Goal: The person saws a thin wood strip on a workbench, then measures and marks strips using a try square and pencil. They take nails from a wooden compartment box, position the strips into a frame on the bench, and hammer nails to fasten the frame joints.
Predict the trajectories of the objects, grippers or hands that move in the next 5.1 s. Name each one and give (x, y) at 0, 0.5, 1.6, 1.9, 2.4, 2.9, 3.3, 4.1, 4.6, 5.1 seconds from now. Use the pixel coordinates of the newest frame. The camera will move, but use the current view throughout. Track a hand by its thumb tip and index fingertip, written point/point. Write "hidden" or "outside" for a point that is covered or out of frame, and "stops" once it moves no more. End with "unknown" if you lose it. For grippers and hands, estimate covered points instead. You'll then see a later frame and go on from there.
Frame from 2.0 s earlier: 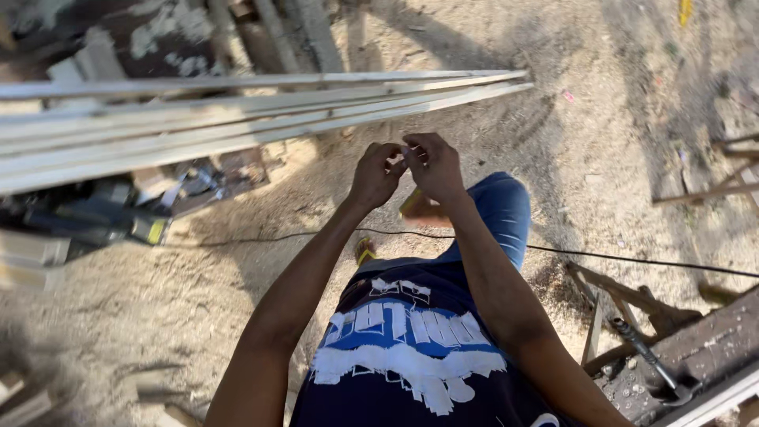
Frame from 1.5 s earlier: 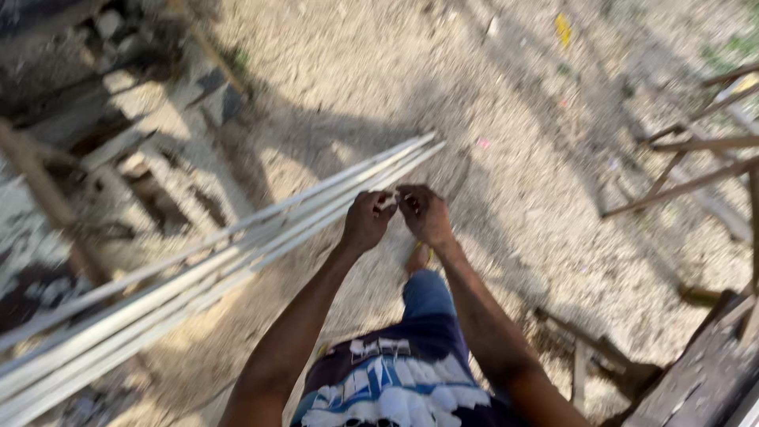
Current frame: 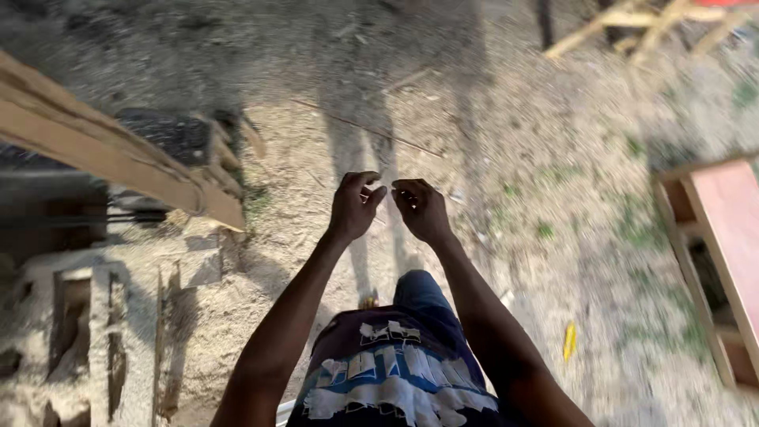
left hand: (384, 190)/(378, 176) (300, 52)/(288, 47) outside outside outside outside outside outside outside outside
right hand: (395, 193)/(396, 185) (304, 18)/(299, 12) outside outside outside outside outside outside outside outside

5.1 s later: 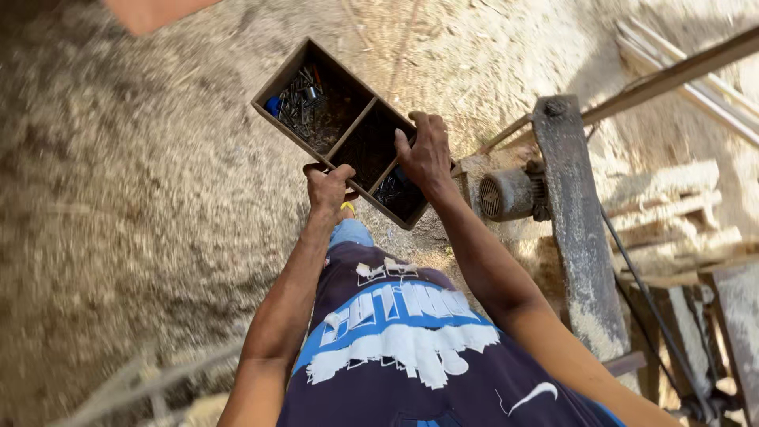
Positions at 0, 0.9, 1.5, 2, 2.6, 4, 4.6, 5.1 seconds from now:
wooden compartment box of nails: (347, 133) outside outside outside outside outside outside outside
left hand: (350, 172)/(342, 180) outside outside outside outside outside outside outside
right hand: (398, 138)/(412, 121) outside outside outside outside outside outside outside

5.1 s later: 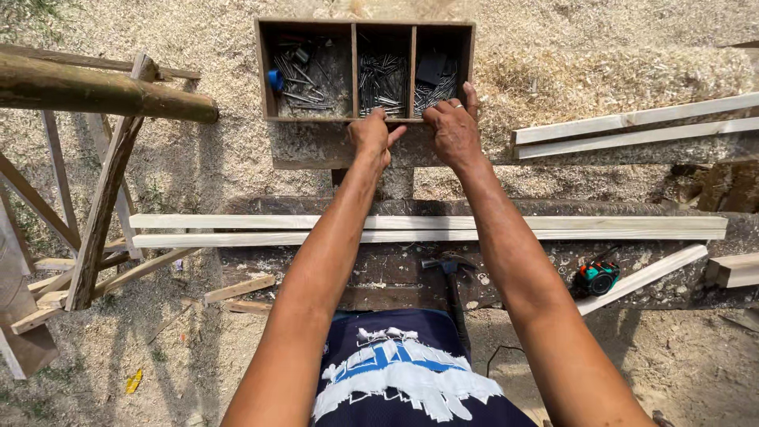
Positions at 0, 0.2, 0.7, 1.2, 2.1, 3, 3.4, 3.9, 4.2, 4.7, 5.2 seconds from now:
wooden compartment box of nails: (365, 71) (367, 109) (355, 115) (355, 115) (355, 115) (355, 115) (355, 115) (355, 115) (355, 115) hidden hidden
claw hammer with black handle: (455, 302) (455, 302) (455, 302) (455, 302) (455, 302) (455, 302) (455, 302) (455, 302) (455, 302) (457, 299) (439, 304)
long pale wood strip: (427, 222) (427, 222) (427, 222) (424, 222) (421, 215) (460, 212) (484, 201) (474, 193) (463, 187) (515, 180) (515, 180)
long pale wood strip: (427, 236) (427, 236) (427, 236) (424, 235) (421, 223) (431, 217) (412, 209) stops
short pale wood strip: (640, 279) (640, 279) (640, 279) (640, 279) (640, 279) (640, 279) (640, 279) (659, 272) (644, 272) (633, 274) (633, 274)
left hand: (381, 108)/(388, 114) (389, 147)/(399, 157) (396, 88)/(393, 89) (380, 97)/(380, 101) (349, 220)/(347, 218) (392, 210)/(389, 208) (455, 211)/(455, 209) (482, 205)/(480, 204) (495, 205)/(491, 205) (418, 215)/(416, 213) (307, 225)/(302, 214)
right hand: (431, 113)/(421, 117) (433, 143)/(425, 144) (414, 177)/(414, 161) (438, 227)/(447, 207) (440, 238)/(438, 210) (464, 239)/(477, 217) (529, 227)/(546, 216) (631, 248)/(650, 256) (618, 259)/(628, 267) (433, 289)/(450, 274) (424, 300)/(436, 286)

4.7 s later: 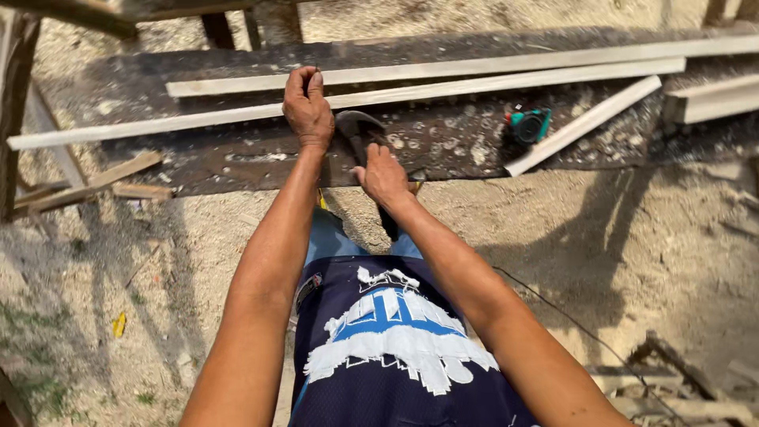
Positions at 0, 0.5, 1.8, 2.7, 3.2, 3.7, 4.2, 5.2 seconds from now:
claw hammer with black handle: (376, 172) (356, 176) (192, 123) (209, 125) (199, 121) (204, 114) (217, 117) (314, 144)
long pale wood strip: (468, 66) (468, 66) (455, 69) (442, 70) (433, 72) (427, 69) (417, 69) (420, 76)
left hand: (316, 71)/(314, 70) (197, 98)/(188, 85) (204, 80)/(206, 76) (210, 88)/(207, 80) (213, 84)/(208, 84) (220, 82)/(215, 84) (219, 82)/(214, 84) (282, 140)/(275, 129)
right hand: (350, 165)/(368, 147) (340, 177)/(354, 162) (197, 138)/(213, 146) (207, 133)/(227, 142) (199, 130)/(218, 135) (204, 127)/(224, 132) (215, 134)/(230, 129) (321, 147)/(326, 126)

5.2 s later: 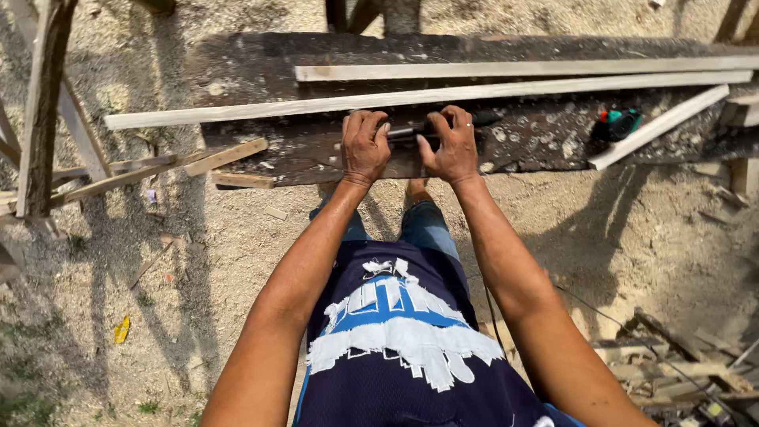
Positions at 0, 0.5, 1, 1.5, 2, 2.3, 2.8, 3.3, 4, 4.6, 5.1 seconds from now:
long pale wood strip: (528, 68) (528, 68) (528, 68) (528, 67) (560, 51) (584, 59) (577, 50) (565, 54) (568, 57) (560, 68) (555, 70)
short pale wood strip: (659, 126) (661, 125) (590, 64) (208, 46) (239, 52) (283, 56) (275, 47) (272, 45) (277, 38) (273, 46) (277, 45)
small steel nail: hidden hidden hidden hidden (329, 27) (321, 31) (308, 8) (317, 6) (321, 3) (317, 11) (321, 15)
left hand: (385, 127)/(382, 116) (508, 132)/(511, 123) (536, 45)/(546, 42) (212, 35)/(210, 21) (270, 58)/(247, 27) (315, 67)/(296, 39) (305, 42)/(298, 11) (289, 44)/(289, 14) (293, 45)/(295, 8) (297, 45)/(291, 17) (304, 45)/(296, 19)
right hand: (422, 136)/(432, 115) (592, 150)/(607, 157) (542, 138)/(529, 122) (335, 81)/(333, 52) (387, 54)/(345, 15) (373, 40)/(327, 7) (371, 40)/outside (375, 39)/outside (380, 34)/outside (368, 42)/(334, 4) (367, 41)/(333, 3)

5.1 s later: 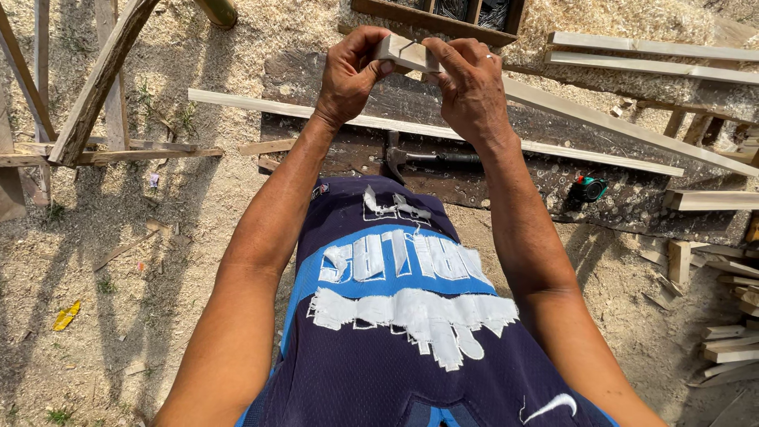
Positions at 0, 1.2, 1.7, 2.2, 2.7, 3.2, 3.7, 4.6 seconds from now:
claw hammer with black handle: (439, 158) (512, 138) (485, 107) (516, 97) (557, 99) (493, 84) (697, 188) (476, 153)
long pale wood strip: (575, 110) (572, 102) (575, 108) (562, 104) (582, 112) (568, 106) (569, 84) (569, 84)
short pale wood strip: (376, 57) (375, 38) (370, 37) (370, 48) (371, 45) (371, 43) (372, 64) (434, 54)
small steel nail: (407, 46) (398, 25) (393, 23) (389, 37) (387, 37) (391, 32) hidden hidden
left hand: (393, 62)/(393, 43) (389, 39)/(391, 26) (384, 40)/(386, 29) (381, 50)/(383, 38) (382, 48)/(384, 34) (382, 41)/(387, 34) (388, 49)/(394, 39) (452, 60)/(450, 40)
right hand: (436, 72)/(426, 38) (512, 137)/(491, 135) (484, 66)/(463, 88) (534, 74)/(497, 84) (586, 95)/(529, 99) (498, 69)/(475, 99) outside/(738, 164) (461, 154)/(469, 145)

